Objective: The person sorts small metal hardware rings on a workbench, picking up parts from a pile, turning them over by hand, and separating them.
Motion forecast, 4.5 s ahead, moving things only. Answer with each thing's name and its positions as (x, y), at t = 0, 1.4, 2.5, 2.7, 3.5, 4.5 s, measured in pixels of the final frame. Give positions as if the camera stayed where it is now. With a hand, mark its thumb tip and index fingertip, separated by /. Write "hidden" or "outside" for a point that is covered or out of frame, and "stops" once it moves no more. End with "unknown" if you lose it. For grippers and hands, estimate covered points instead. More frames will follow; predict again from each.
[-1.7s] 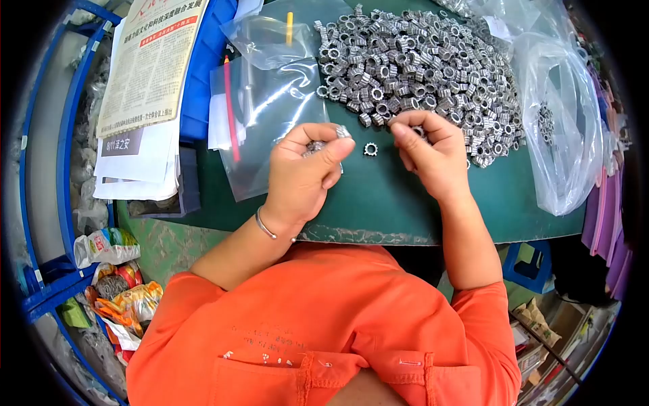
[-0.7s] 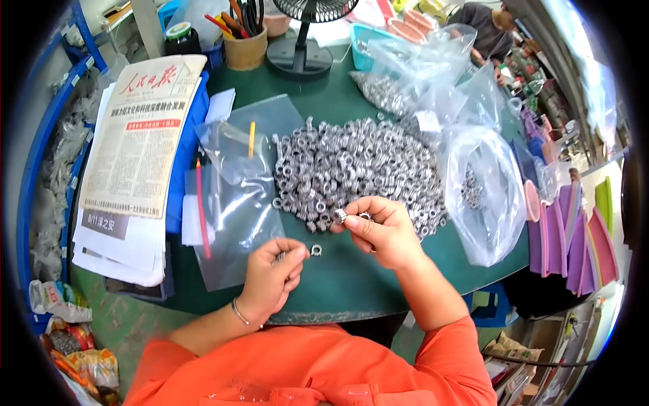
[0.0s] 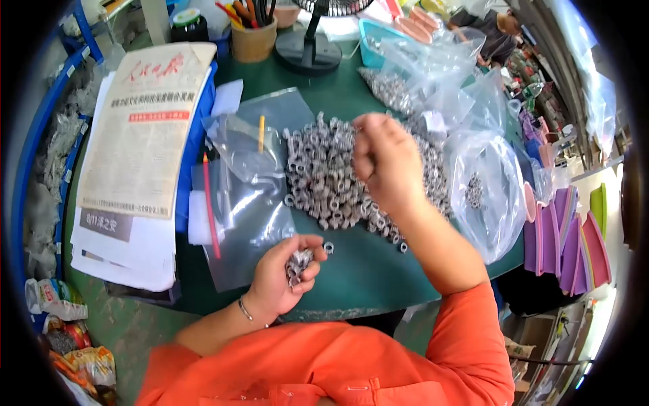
handful of ribbed metal rings: (298, 266) (282, 262) (285, 262) stops
ribbed metal ring: (329, 248) (329, 248) (329, 248) (329, 248) (349, 256) hidden
left hand: (292, 235)/(316, 242) (281, 238)/(288, 233) (283, 237)/(292, 233) stops
right hand: (371, 122)/(357, 127) (349, 251)/(341, 242) (342, 261)/(344, 255) (339, 269)/(342, 262) (354, 252)/(353, 246) (355, 253)/(342, 257)

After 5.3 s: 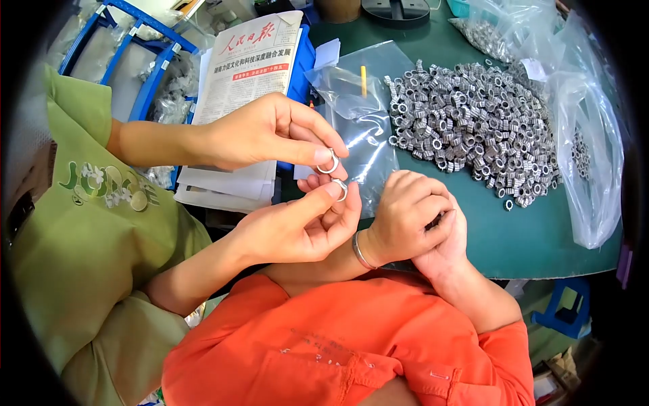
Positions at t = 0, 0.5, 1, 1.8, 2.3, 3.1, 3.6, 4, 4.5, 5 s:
handful of ribbed metal rings: (434, 220) (488, 207) hidden hidden hidden hidden hidden hidden hidden hidden
smooth silver ring: (339, 190) hidden hidden (348, 202) (401, 209) (417, 225) (420, 224) (422, 220) (423, 223) (423, 217)
left hand: (449, 210)/(445, 205) (433, 196)/(437, 195) (438, 198)/(440, 197) (322, 181)/(338, 170) (344, 186)/(365, 180) (407, 219)/(414, 216) (409, 219)/(412, 217) (410, 221)/(411, 218) (412, 224)/(412, 219) (413, 216)/(416, 211)
right hand: (443, 192)/(427, 181) (504, 176)/(495, 182) (594, 132)/(597, 128) (355, 209)/(356, 204) (412, 204)/(408, 205) (426, 220)/(420, 221) (428, 217)/(422, 216) (429, 212)/(423, 207) stops

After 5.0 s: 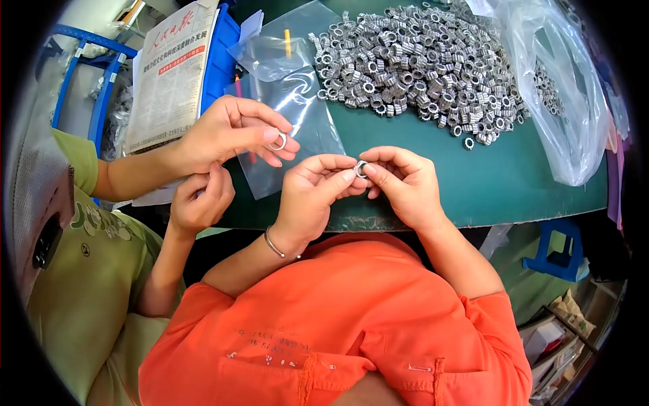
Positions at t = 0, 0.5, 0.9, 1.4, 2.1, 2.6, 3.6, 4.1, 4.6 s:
smooth silver ring: (362, 170) (366, 170) (379, 167) (328, 179) (334, 174) (348, 167) hidden hidden hidden
left hand: (348, 170)/(353, 164) (355, 181)/(353, 173) (350, 181)/(348, 172) (340, 179)/(336, 175) (346, 181)/(346, 176) (347, 182)/(348, 172) (354, 181)/(351, 174) (338, 137)/(333, 113) (370, 133)/(358, 95)
right hand: (367, 166)/(362, 160) (370, 174)/(369, 159) (378, 165)/(374, 158) (331, 182)/(333, 170) (336, 174)/(332, 163) (345, 165)/(335, 160) unknown

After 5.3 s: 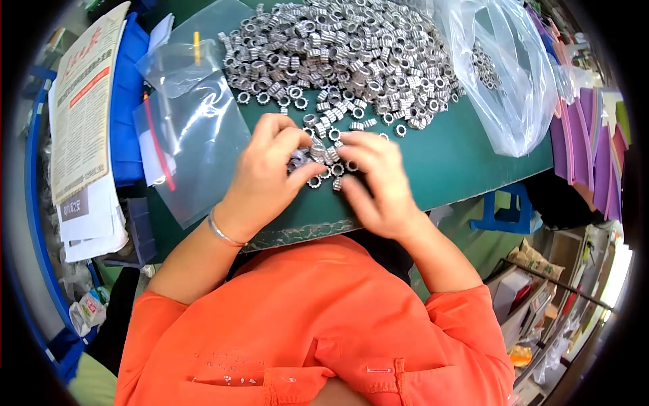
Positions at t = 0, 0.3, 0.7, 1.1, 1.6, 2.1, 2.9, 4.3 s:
ribbed metal ring: (401, 130) (390, 120) (392, 136) (394, 151) (402, 169) (395, 177) (396, 175) hidden
ribbed metal ring: hidden hidden hidden (403, 144) (403, 144) (403, 144) (403, 144) (405, 164)
left hand: (316, 167)/(304, 146) (302, 152)/(298, 140) stops
right hand: (353, 178)/(346, 151) (403, 135)/(396, 125) (396, 149)/(393, 137) (398, 165)/(398, 150) (399, 173)/(404, 160) (402, 176)/(397, 165) (403, 175)/(400, 166) (410, 170)/(426, 144)

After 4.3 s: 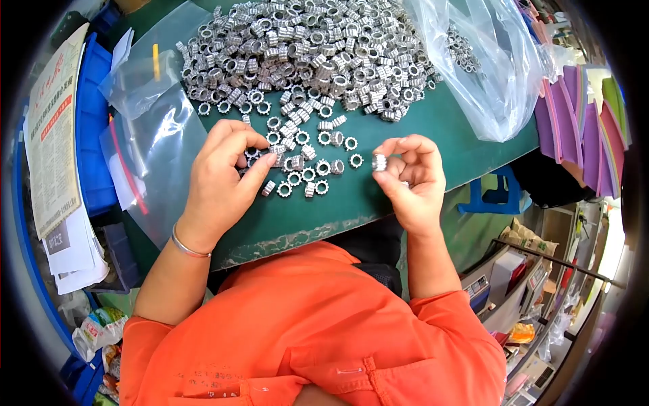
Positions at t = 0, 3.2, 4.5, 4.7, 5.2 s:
ribbed metal ring: (356, 160) (359, 163) (372, 165) hidden hidden
handful of ribbed metal rings: hidden hidden (382, 191) (382, 182) (366, 170)
right hand: (386, 169)/(402, 139) (365, 158)/(355, 152) (379, 163)/(365, 160) (395, 162)/(376, 156) (354, 145)/(353, 130)

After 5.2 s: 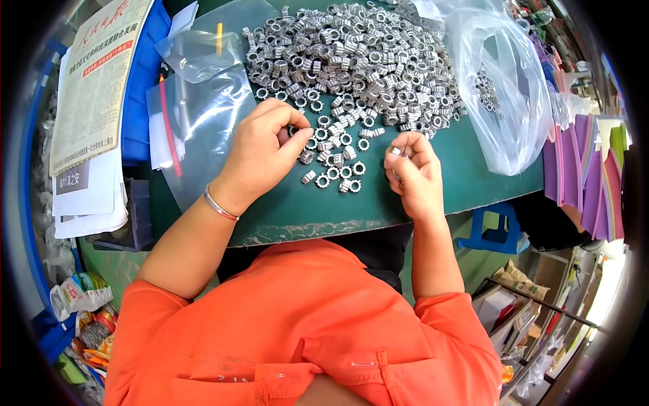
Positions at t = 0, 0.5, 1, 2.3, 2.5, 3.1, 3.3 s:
handful of ribbed metal rings: (398, 177) (407, 179) (415, 176) (403, 169) (402, 170) (406, 167) (407, 168)
right hand: (391, 153)/(392, 141) (416, 148)/(403, 151) (414, 144)/(404, 151) (405, 143)/(392, 131) (406, 142)/(393, 132) (408, 140)/(398, 136) (412, 140)/(401, 138)

